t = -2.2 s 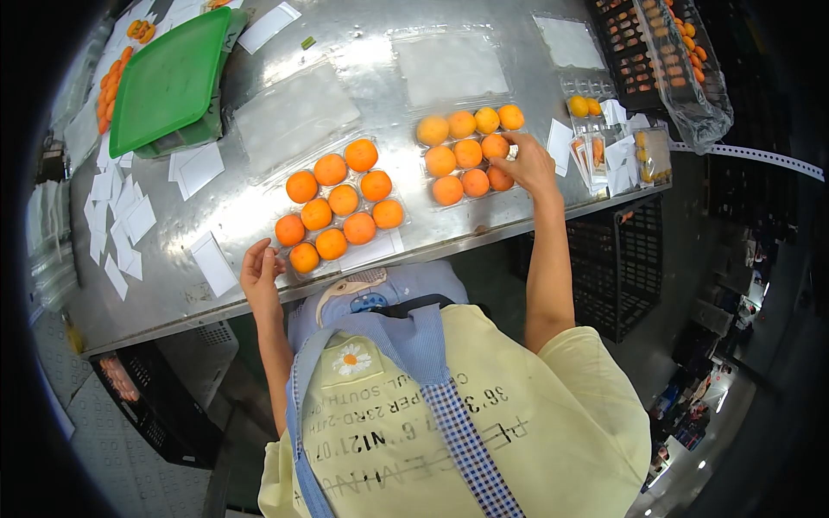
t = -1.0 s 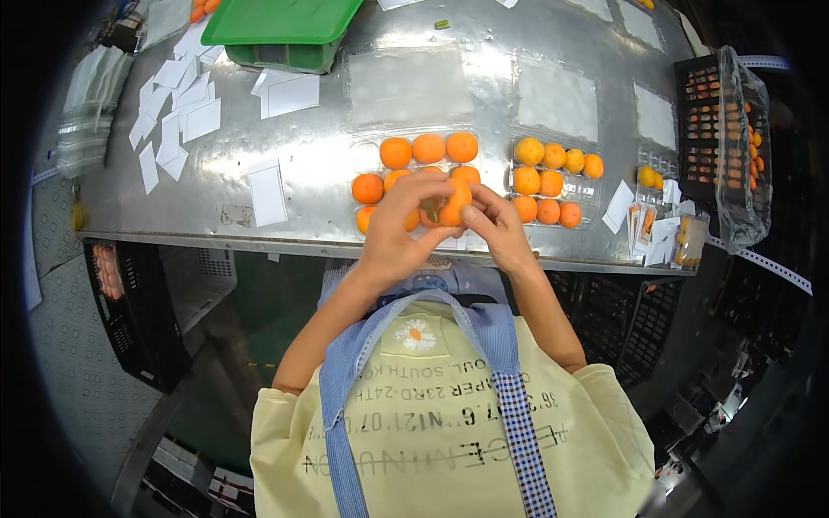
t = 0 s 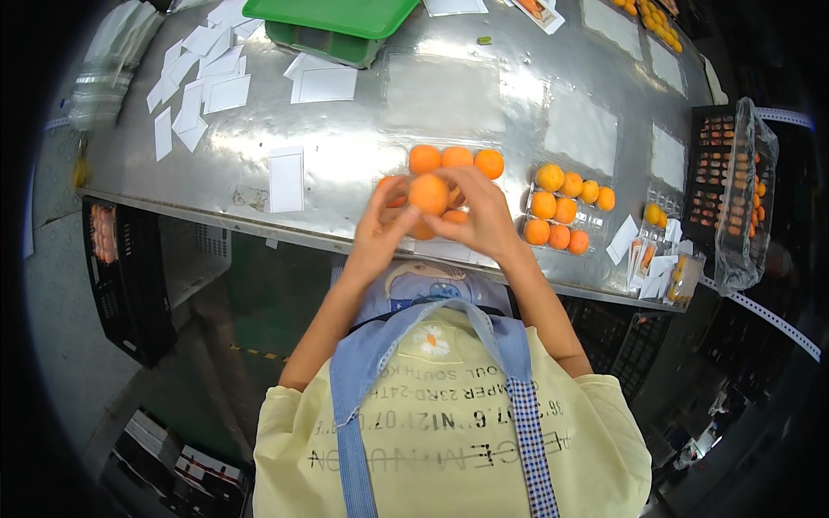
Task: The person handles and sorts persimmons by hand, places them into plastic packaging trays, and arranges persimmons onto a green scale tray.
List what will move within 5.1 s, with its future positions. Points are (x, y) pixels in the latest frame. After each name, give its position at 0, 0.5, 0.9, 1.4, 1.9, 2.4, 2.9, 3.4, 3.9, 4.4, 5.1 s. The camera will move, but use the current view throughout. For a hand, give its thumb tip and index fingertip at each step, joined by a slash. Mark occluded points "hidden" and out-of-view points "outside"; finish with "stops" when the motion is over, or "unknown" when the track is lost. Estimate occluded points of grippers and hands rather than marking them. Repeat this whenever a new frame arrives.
orange persimmon: (427, 194) (397, 159) outside stops
clear plastic clamshell tray of persimmons: (440, 188) (440, 188) (440, 189) (445, 186) (469, 165) outside outside outside stops
left hand: (411, 209)/(404, 180) (363, 216)/(363, 205) (371, 219)/(374, 217) (373, 211)/(373, 213) (360, 165)/(359, 167) (248, 1)/(255, 5) outside (231, 13)/(235, 6) (235, 136)/(240, 131) (248, 147)/(252, 141) (240, 134)/(243, 136)
right hand: (430, 217)/(439, 175) (395, 170)/(390, 143) (487, 114)/(502, 102) (513, 128)/(514, 137) (568, 114)/(564, 118) outside outside outside (463, 61)/(469, 66) (431, 65)/(439, 69) outside

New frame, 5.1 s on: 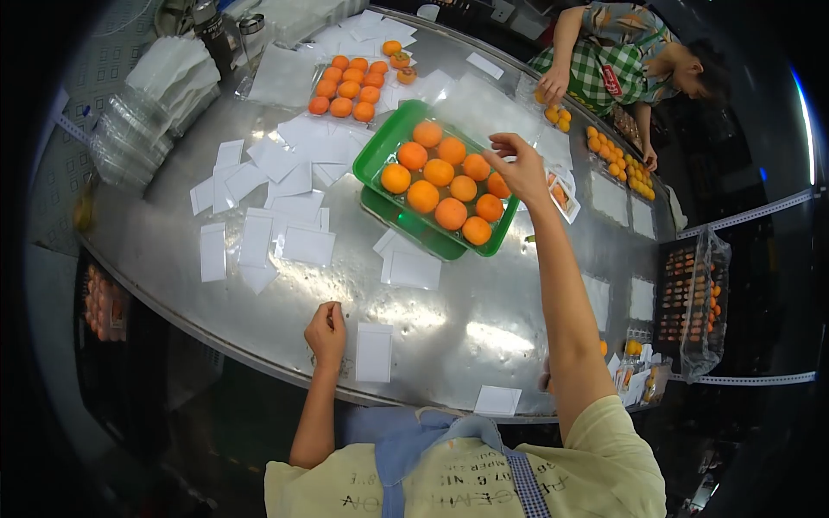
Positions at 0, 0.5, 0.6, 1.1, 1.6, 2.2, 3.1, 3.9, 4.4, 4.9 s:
orange persimmon: (427, 133) (426, 132) (429, 129) (508, 295) (564, 374) (591, 366) stops
left hand: (337, 305)/(336, 306) (338, 299)/(338, 300) (338, 300)/(338, 301) (347, 300)/(345, 302) (346, 308)/(342, 307) (338, 318)/(335, 319) (330, 314)/(328, 316) (326, 312)/(322, 313) (325, 312)/(320, 312) (334, 315)/(326, 315)
right hand: (488, 155)/(493, 139) (425, 138)/(428, 120) (429, 130)/(432, 116) (517, 280)/(507, 280) (561, 376)/(575, 361) (589, 366)/(604, 360) (603, 377)/(607, 371) (600, 354)/(606, 341) (595, 353)/(601, 340) (609, 351)/(611, 341)

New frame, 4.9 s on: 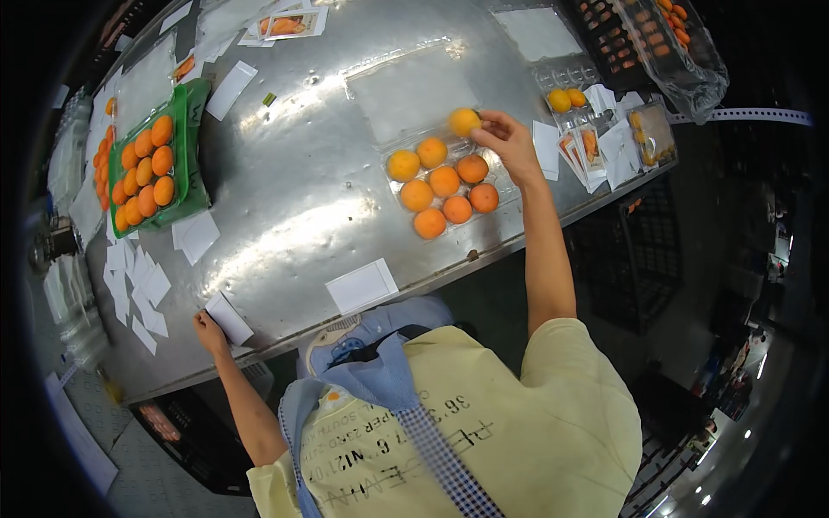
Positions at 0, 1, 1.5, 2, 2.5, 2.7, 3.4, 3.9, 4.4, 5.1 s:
yellow persimmon: (464, 123) (473, 124) (477, 139) (575, 124) stops
left hand: (201, 310)/(205, 312) (201, 310)/(205, 312) (201, 309)/(203, 310) (200, 309)/(202, 311) (200, 309)/(202, 310) (200, 310)/(202, 311) (202, 310)/(202, 310) (205, 313)/(205, 310) (236, 275)/(231, 269) (294, 296)/(291, 291)
right hand: (473, 135)/(474, 118) (477, 126)/(472, 109) (468, 154)/(480, 124) (567, 124)/(583, 121) (564, 128)/(582, 122) (565, 127)/(586, 121) (447, 217)/(452, 207) (510, 176)/(517, 164) (471, 222)/(471, 219) (509, 193)/(508, 191)

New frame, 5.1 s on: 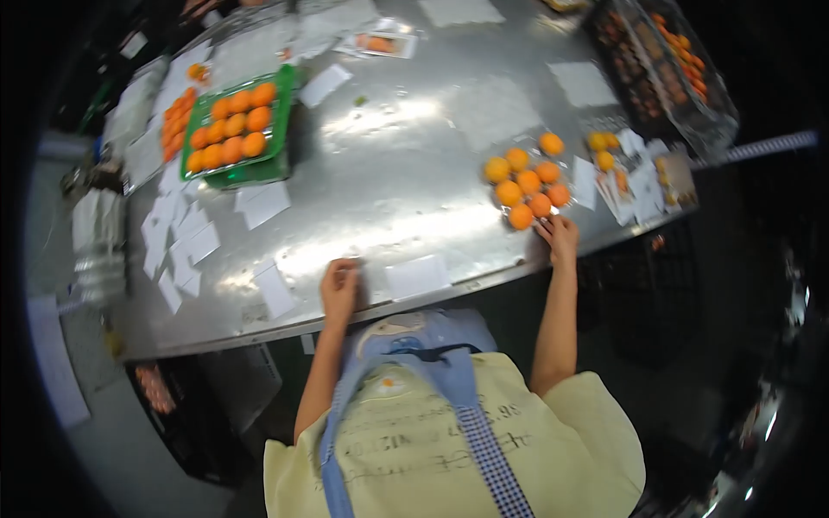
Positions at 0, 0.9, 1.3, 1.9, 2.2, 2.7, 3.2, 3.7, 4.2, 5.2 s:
reddish-orange persimmon: (558, 196) (558, 196) (559, 188) (547, 194) (403, 214) (265, 259) (228, 251) (217, 237) (197, 116) (209, 114)
left hand: (355, 270)/(353, 265) (323, 284)/(322, 281) (322, 279)/(323, 275) (320, 275)/(320, 269) (342, 265)/(333, 229) (290, 271)/(270, 237) (219, 244)/(254, 233) (207, 243)/(252, 235) (231, 274)/(238, 268) (240, 275)/(246, 270)
right hand: (555, 213)/(554, 213) (569, 202)/(572, 196) (555, 206)/(562, 196) (542, 198)/(559, 190) (433, 215)/(426, 194) (289, 261)/(289, 233) (278, 233)/(278, 225) (225, 246)/(220, 217) (194, 124)/(196, 103) (219, 87)/(225, 76)

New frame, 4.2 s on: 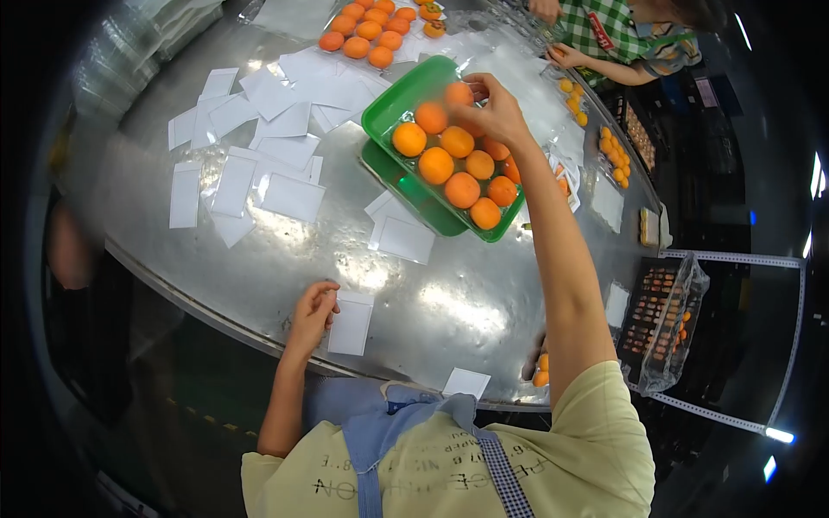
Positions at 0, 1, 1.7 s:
right hand: (455, 106)/(468, 82) (527, 131)/(527, 119) (551, 148)/(550, 141)

